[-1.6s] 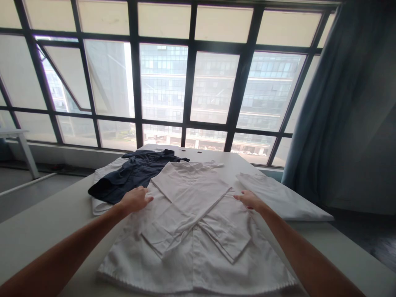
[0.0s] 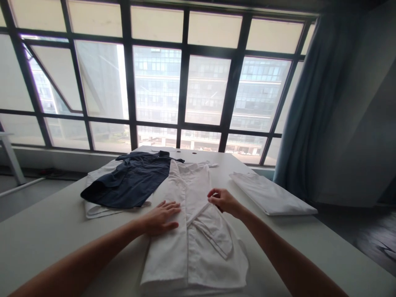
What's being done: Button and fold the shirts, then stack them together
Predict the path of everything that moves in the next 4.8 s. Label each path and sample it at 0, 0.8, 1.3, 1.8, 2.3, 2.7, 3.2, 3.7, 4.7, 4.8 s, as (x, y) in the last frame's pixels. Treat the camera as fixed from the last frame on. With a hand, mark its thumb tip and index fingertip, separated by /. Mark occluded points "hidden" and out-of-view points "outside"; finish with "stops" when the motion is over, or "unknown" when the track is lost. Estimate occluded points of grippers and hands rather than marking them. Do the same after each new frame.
white long-sleeved shirt: (192, 221) (189, 219) (187, 221) (190, 221) (189, 215) (189, 215) (196, 210) (195, 208) (191, 223) (191, 226)
left hand: (179, 225)/(182, 211) (185, 247)/(190, 220) (183, 277)/(193, 252) (178, 221)/(183, 221) (180, 182)/(180, 177) (201, 191)/(203, 184) (209, 180)/(207, 177) (203, 172)/(205, 171) (161, 208)/(169, 206) (156, 227)/(170, 218)
right hand: (208, 201)/(208, 200) (189, 224)/(191, 207) (187, 230)/(190, 211) (186, 217)/(185, 213) (178, 251)/(170, 222) (178, 250)/(171, 221) (180, 249)/(172, 217) (177, 252)/(168, 225) (217, 211)/(207, 202) (223, 218)/(211, 201)

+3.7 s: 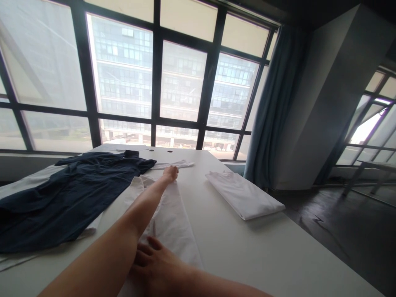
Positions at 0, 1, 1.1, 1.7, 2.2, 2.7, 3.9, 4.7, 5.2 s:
white long-sleeved shirt: (162, 224) (152, 252) (151, 259) (134, 273) (149, 223) (151, 225) (153, 246) (163, 266) (162, 269)
left hand: (176, 175)/(178, 173) (106, 240)/(121, 233) (89, 277)/(118, 254) (95, 254)/(104, 260) (125, 214)/(121, 217) (120, 229)/(117, 211) (132, 265)/(141, 240) (129, 233)/(125, 230) (132, 231)/(139, 214)
right hand: outside/(109, 272) (188, 228)/(176, 217) (195, 236)/(182, 214) (175, 237)/(181, 249) (175, 217)/(181, 222) (181, 229)/(184, 224) (161, 243)/(170, 231) (179, 215)/(183, 202) (171, 226)/(176, 209)

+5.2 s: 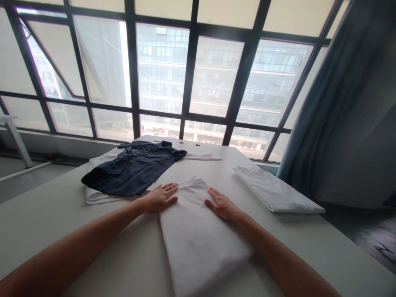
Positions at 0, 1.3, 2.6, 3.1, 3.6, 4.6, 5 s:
white long-sleeved shirt: (198, 229) (198, 222) (267, 186) (277, 186) stops
navy short-sleeved shirt: (135, 167) (135, 167) (135, 167) (135, 167) (135, 167) (131, 161) (142, 183)
left hand: (178, 198)/(179, 189) (174, 202)/(179, 191) (174, 202)/(178, 197) (174, 202)/(177, 197) (174, 203)/(177, 198) (150, 165)/(149, 170) unknown
right hand: (206, 201)/(208, 191) (214, 197)/(221, 197) (261, 177)/(266, 179) (247, 176)/(251, 179) (252, 187)/(259, 184) (230, 196)/(230, 197) (230, 196)/(230, 197)

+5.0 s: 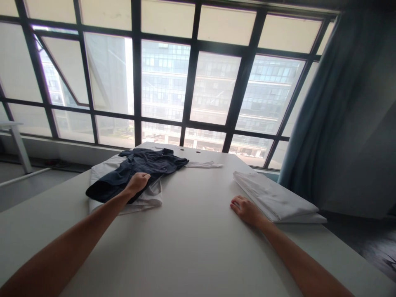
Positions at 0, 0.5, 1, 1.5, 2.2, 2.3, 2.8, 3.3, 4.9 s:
navy short-sleeved shirt: (146, 190) (168, 230) (167, 224) (166, 225) (180, 230) (181, 230) (183, 233) (184, 233) (191, 226)
right hand: (232, 205)/(232, 205) (232, 204)/(231, 205) (227, 199)/(228, 201) (191, 185)/(191, 188) (239, 180)/(243, 178) (232, 184)/(237, 179) (215, 199)/(221, 189) (234, 214)/(228, 211) (230, 221)/(224, 211)

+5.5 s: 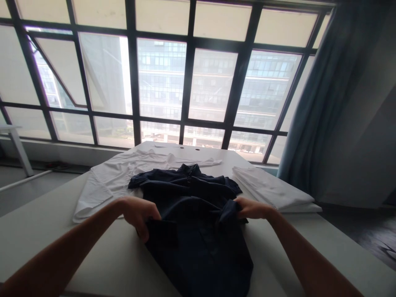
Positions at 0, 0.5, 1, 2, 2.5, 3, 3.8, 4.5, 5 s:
navy short-sleeved shirt: (195, 219) (192, 193) (195, 189) (187, 237) stops
left hand: (144, 245)/(152, 236) (154, 175)/(153, 176) (129, 164)/(128, 182) (158, 209)/(164, 197) (140, 183)/(139, 178) (126, 181)/(127, 175) (126, 185)/(131, 179) (121, 183)/(123, 182) (156, 184)/(157, 182)
right hand: (232, 218)/(233, 218) (235, 185)/(234, 191) (272, 170)/(253, 192) (231, 199)/(231, 202) unknown

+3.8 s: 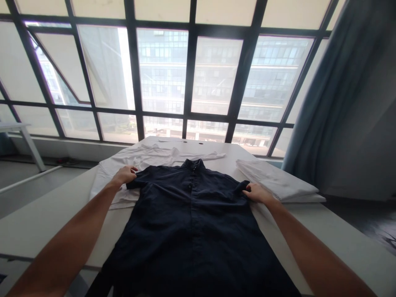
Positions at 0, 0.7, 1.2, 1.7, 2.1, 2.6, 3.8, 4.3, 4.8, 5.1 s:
left hand: (133, 177)/(137, 172) (128, 176)/(130, 175) (162, 177)/(163, 174) (187, 185)/(186, 187) (190, 190)/(186, 191) (196, 182)/(189, 188) (195, 184)/(190, 189) (195, 183)/(190, 189) stops

